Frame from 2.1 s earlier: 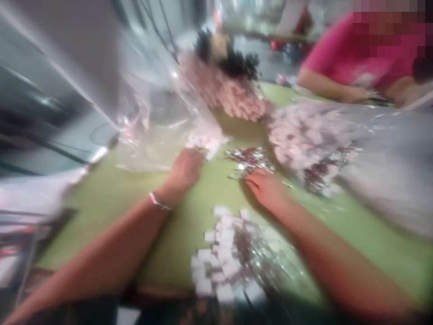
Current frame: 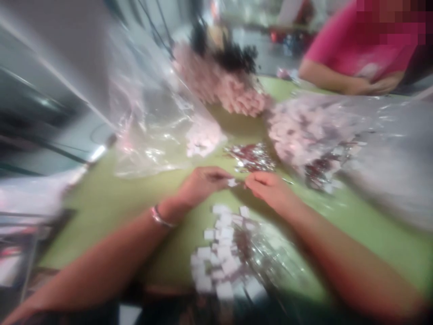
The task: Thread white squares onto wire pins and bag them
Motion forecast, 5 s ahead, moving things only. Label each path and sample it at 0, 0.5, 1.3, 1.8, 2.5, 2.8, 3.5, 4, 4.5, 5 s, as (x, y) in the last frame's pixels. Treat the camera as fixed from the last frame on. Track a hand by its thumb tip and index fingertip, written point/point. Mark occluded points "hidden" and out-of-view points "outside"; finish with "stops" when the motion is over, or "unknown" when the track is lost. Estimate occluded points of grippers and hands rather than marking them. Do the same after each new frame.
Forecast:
white square: (232, 182) (232, 188) (226, 206) (226, 206) (226, 206) (226, 206) hidden hidden hidden hidden
white square: hidden hidden hidden (207, 155) (223, 175) (225, 178) (229, 188) stops
wire pin: hidden hidden hidden (248, 171) (236, 182) (237, 182) (237, 189) (238, 193) (243, 201) (243, 201)
left hand: (232, 183)/(233, 178) (231, 189)/(233, 184) (218, 167)/(220, 173) (204, 159)/(208, 154) (224, 171)/(224, 172) (225, 174)/(229, 172) (235, 190)/(230, 190) (235, 195)/(233, 193) (205, 152)/(206, 153) (211, 159)/(213, 155)
right hand: (247, 182)/(247, 192) (241, 190)/(243, 200) (254, 170)/(252, 171) (250, 174)/(249, 176) (243, 186)/(242, 192) (246, 184)/(245, 189) (242, 194)/(244, 198) (240, 197)/(243, 202) (249, 173)/(251, 175) (252, 173)/(250, 177)

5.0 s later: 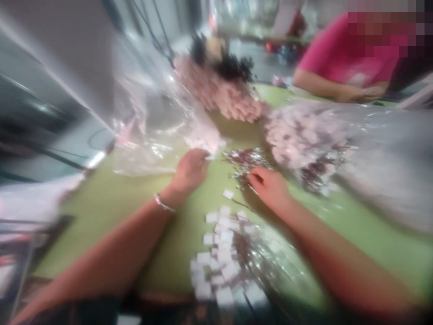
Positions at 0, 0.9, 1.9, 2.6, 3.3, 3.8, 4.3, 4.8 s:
white square: (208, 158) (233, 183) hidden hidden hidden hidden hidden hidden
white square: hidden hidden hidden (194, 162) (227, 178) (228, 183) (232, 193) hidden
wire pin: (246, 176) (242, 188) hidden hidden hidden hidden hidden hidden
wire pin: hidden hidden hidden (243, 176) (241, 180) (239, 182) (240, 191) hidden
left hand: (210, 164)/(212, 160) (230, 183)/(232, 180) (242, 212)/(240, 216) (196, 163)/(197, 161) (229, 185)/(230, 175) (230, 188)/(231, 180) (234, 198)/(236, 193) (241, 212)/(242, 218)
right hand: (250, 177)/(248, 181) (242, 190)/(246, 198) (249, 180)/(248, 182) (250, 178)/(248, 180) (245, 183)/(241, 185) (246, 184)/(243, 187) (243, 190)/(245, 195) (242, 183)/(245, 185)

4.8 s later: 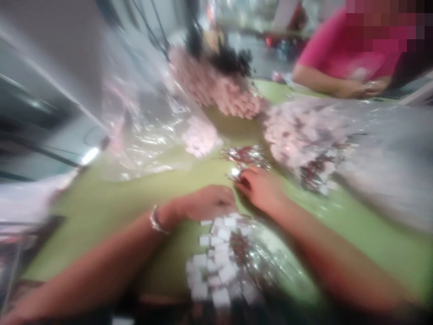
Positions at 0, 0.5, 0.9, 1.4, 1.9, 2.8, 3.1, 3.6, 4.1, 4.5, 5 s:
white square: hidden hidden (197, 160) (224, 176) (227, 182) (233, 191) (237, 193) (245, 196) stops
white square: hidden hidden hidden hidden hidden hidden hidden hidden (218, 168) (224, 174) (230, 184)
wire pin: hidden (245, 167) (240, 179) (237, 180) (237, 184) (239, 189) (246, 196) (259, 207) stops
left hand: (238, 212)/(240, 218) (194, 154)/(195, 150) (197, 162)/(201, 157) (222, 174)/(222, 170) (226, 179)/(228, 179) (231, 187)/(233, 187) (218, 166)/(221, 168) (202, 158)/(205, 155) (219, 171)/(217, 165) (225, 177)/(227, 171) (231, 187)/(231, 181)
right hand: (240, 182)/(243, 183) (250, 170)/(248, 171) (246, 182)/(246, 187) (246, 183)/(243, 186) (243, 185)/(241, 189) (237, 189)/(242, 198) (246, 180)/(248, 191) (244, 186)/(245, 193) (244, 181)/(242, 186) (242, 184)/(241, 191) (240, 188)/(241, 196)

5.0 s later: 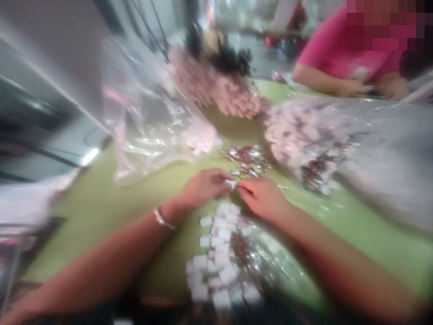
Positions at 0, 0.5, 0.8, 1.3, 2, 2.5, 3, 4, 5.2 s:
white square: (231, 184) (225, 191) (222, 196) (222, 196) (222, 196) (222, 196) (222, 196) hidden hidden
white square: hidden hidden hidden (194, 159) (218, 170) (223, 173) (226, 176) (224, 199) hidden
left hand: (231, 187)/(232, 182) (202, 157)/(204, 152) (195, 158)/(199, 161) (197, 159)/(201, 156) (219, 169)/(220, 164) (224, 172)/(226, 171) (224, 174)/(226, 177) (224, 201)/(226, 201) (203, 158)/(203, 152)
right hand: (241, 189)/(242, 197) (231, 204)/(235, 214) (265, 172)/(263, 179) (247, 170)/(248, 168) (245, 181)/(246, 182) (239, 184)/(245, 192) (241, 186)/(245, 194) (246, 179)/(254, 192) (250, 176)/(250, 184)

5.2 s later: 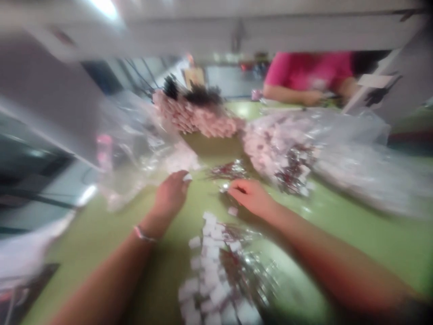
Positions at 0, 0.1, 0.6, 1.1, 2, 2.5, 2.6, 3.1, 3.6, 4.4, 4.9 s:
white square: (187, 177) (195, 182) (213, 193) (215, 198) (220, 200) (220, 197) (220, 196) (234, 207) hidden hidden hidden
wire pin: (226, 189) (225, 188) (223, 192) (224, 200) (225, 200) (226, 196) (226, 196) (244, 218) hidden hidden hidden
left hand: (188, 181)/(188, 175) (198, 185)/(195, 180) (213, 194)/(215, 191) (214, 201)/(217, 196) (218, 200)/(221, 198) (218, 197)/(220, 197) (216, 195)/(219, 193) (235, 222)/(239, 210) (236, 237)/(239, 238) (191, 184)/(194, 177) (198, 180)/(199, 172)
right hand: (231, 191)/(232, 199) (230, 191)/(237, 202) (227, 200)/(232, 210) (232, 206)/(233, 215) (227, 203)/(235, 211) (225, 199)/(227, 209) (227, 198)/(232, 209) (243, 185)/(242, 190) (244, 186)/(244, 189) (244, 197)/(247, 199) (248, 189)/(249, 190)

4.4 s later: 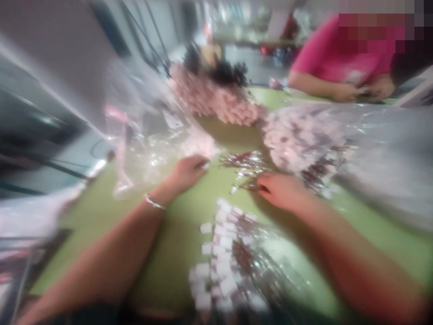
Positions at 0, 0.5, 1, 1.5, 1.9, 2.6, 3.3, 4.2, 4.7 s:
white square: (206, 165) (213, 164) (220, 170) (227, 175) (230, 178) (234, 193) (236, 188) hidden hidden
wire pin: (245, 188) (245, 186) (246, 184) (245, 175) (240, 181) (241, 189) (243, 187) hidden hidden
wire pin: hidden hidden hidden hidden hidden hidden hidden (255, 176) (244, 185)
left hand: (205, 170)/(208, 162) (216, 166)/(216, 158) (223, 171)/(222, 166) (228, 175)/(229, 172) (229, 177)/(231, 173) (234, 193)/(235, 192) (235, 192)/(235, 187) unknown
right hand: (259, 190)/(262, 192) (265, 183)/(264, 184) (263, 184)/(264, 187) (252, 176)/(250, 179) (246, 185)/(245, 190) (245, 194)/(247, 201) (247, 188)/(245, 194) (265, 179)/(263, 182) (253, 184)/(252, 186)

